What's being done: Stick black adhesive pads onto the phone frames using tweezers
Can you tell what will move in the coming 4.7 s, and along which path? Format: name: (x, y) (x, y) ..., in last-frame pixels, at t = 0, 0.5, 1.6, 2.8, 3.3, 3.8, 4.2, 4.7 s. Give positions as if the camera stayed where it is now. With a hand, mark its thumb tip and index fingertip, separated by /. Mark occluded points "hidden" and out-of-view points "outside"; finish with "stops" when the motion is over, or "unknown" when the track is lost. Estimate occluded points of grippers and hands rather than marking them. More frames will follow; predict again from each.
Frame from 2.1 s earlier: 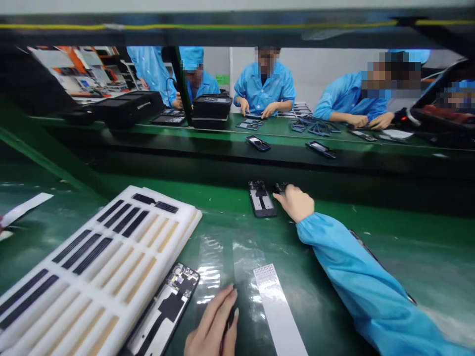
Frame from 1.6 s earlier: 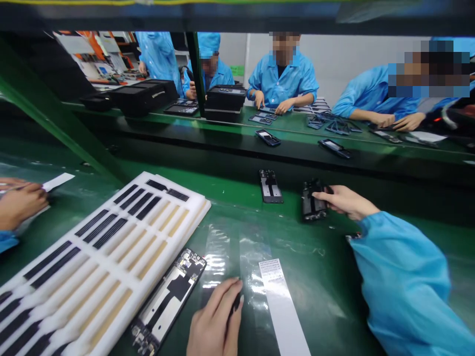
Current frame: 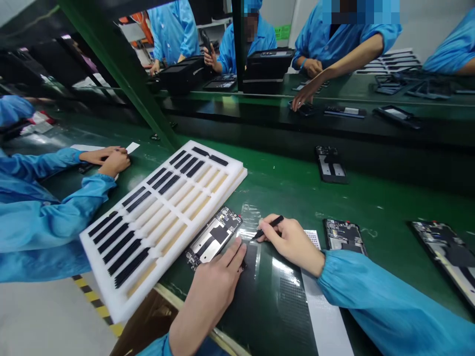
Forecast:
black tweezers: (267, 228) (287, 221) (286, 231) (356, 197) (323, 191) (322, 191) (321, 193) (333, 195)
black flex cable piece: (242, 264) (234, 252) (243, 262) hidden hidden hidden hidden (289, 216)
left hand: (236, 266)/(246, 247) (242, 249)/(249, 244) (251, 249)/(260, 242) (267, 241)/(289, 227) (265, 218)/(287, 204) (266, 218)/(287, 207) (271, 213)/(287, 202) (302, 208)/(303, 217)
right hand: (259, 223)/(259, 232) (279, 213)/(268, 222) (276, 224)/(263, 239) (341, 189)/(332, 203) (321, 181)/(311, 195) (318, 182)/(310, 195) (317, 183)/(307, 195) (334, 186)/(318, 198)

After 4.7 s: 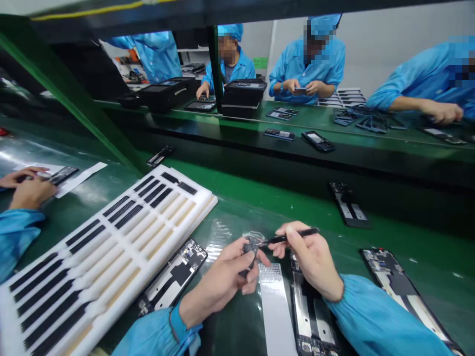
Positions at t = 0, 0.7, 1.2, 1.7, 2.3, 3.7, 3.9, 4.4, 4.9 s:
black tweezers: (288, 236) (284, 250) (283, 249) (283, 248) (296, 251) (301, 266) (301, 264) (278, 298) (275, 300)
black flex cable piece: (248, 259) (252, 265) (253, 264) (253, 266) (254, 264) (258, 272) (257, 272) (257, 276) (258, 276)
left hand: (259, 251)/(262, 259) (261, 263)/(264, 267) (262, 260)/(263, 266) (261, 259)/(266, 267) (259, 262)/(270, 253) (265, 272)/(276, 278) (265, 271)/(277, 277) (262, 283)/(277, 265) (263, 281)/(278, 264)
right hand: (287, 228)/(277, 237) (282, 240)/(275, 249) (282, 240)/(274, 250) (283, 239)/(275, 249) (291, 244)/(283, 254) (295, 265)/(280, 267) (294, 262)/(278, 262) (294, 333)/(262, 316) (295, 355)/(262, 321)

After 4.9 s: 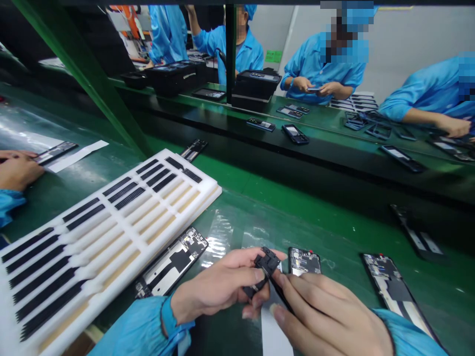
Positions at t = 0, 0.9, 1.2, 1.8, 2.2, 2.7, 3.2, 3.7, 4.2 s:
black tweezers: (282, 294) (305, 302) (327, 281) (318, 285) (319, 283) (299, 260) (300, 258) (303, 258) (345, 259)
black flex cable piece: (263, 269) (259, 263) (257, 259) (268, 308) (268, 307) (269, 309) (269, 308) (269, 309) (269, 305)
left hand: (269, 274)/(283, 258) (266, 268)/(278, 254) (264, 264)/(273, 251) (252, 297)/(275, 283) (253, 301)/(276, 285) (247, 303)/(274, 285) (250, 301)/(276, 285) (250, 300)/(275, 285) (250, 295)/(275, 284)
right hand: (300, 350)/(270, 313) (296, 297)/(280, 285) (316, 273)/(300, 264) (309, 282)/(299, 281) (311, 283)/(300, 280) (291, 264)/(289, 273) (292, 257)/(286, 269) (295, 256)/(287, 265) (340, 255)/(322, 263)

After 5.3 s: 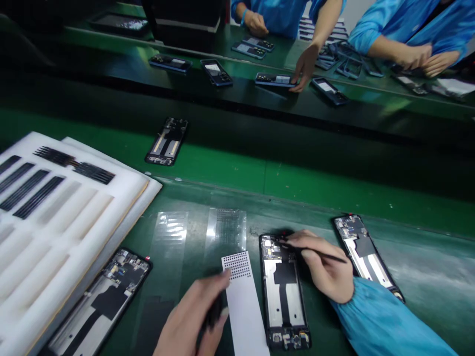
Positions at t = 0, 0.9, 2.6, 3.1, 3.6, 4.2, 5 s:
black tweezers: (315, 252) (316, 234) hidden (366, 254) (321, 291) (180, 295) outside
black phone frame with silver plate: (284, 292) (299, 297) (333, 218) stops
black phone frame with silver plate: (367, 259) (367, 259) (367, 259) (354, 281) hidden hidden hidden
black flex cable piece: (214, 311) outside hidden hidden hidden hidden outside
left hand: (214, 308)/(228, 275) (289, 353)/(303, 332) unknown
right hand: (305, 248)/(292, 246) (325, 230)/(295, 226) (334, 169)/(340, 186) (349, 252)/(360, 266) (361, 262)/(308, 271) (166, 294)/(171, 299) outside

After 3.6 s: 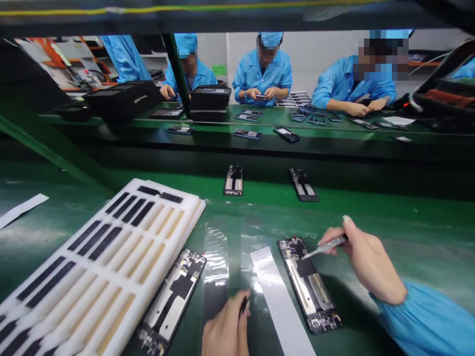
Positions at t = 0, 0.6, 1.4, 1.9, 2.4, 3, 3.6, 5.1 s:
black tweezers: (325, 247) (234, 270) (259, 267) (262, 281) (263, 287) (293, 240) (294, 251) (278, 216)
black flex cable piece: hidden hidden (209, 314) (219, 329) (221, 331) (240, 285) (272, 295) hidden
right hand: (336, 219)/(317, 242) (227, 266)/(227, 276) (253, 257)/(244, 270) (255, 273)/(246, 287) (258, 285)/(245, 293) (284, 236)/(282, 246) (291, 249)/(285, 257) (275, 215)/(268, 219)

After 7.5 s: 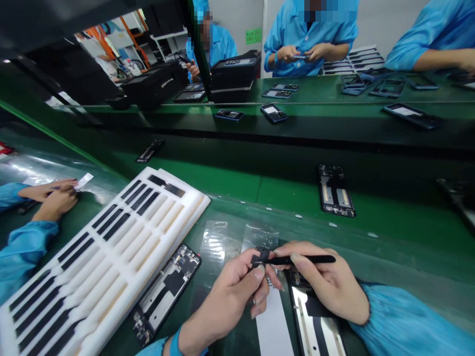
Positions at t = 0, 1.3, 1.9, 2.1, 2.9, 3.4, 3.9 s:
black tweezers: (299, 259) (305, 281) (304, 280) (305, 280) (302, 282) (332, 269) (333, 268)
black flex cable piece: (260, 262) (260, 307) (264, 318) (264, 318) (264, 315) (253, 298) (250, 281)
left hand: (267, 266)/(274, 279) (239, 301)/(265, 288) (246, 317)/(270, 295) (248, 317)/(270, 294) (247, 311)/(269, 293) (233, 301)/(264, 281) (242, 295)/(251, 261)
right hand: (292, 257)/(277, 254) (296, 280)/(286, 285) (298, 281)/(286, 285) (297, 283)/(287, 288) (298, 280)/(281, 274) (326, 262)/(314, 278) (326, 262)/(312, 273)

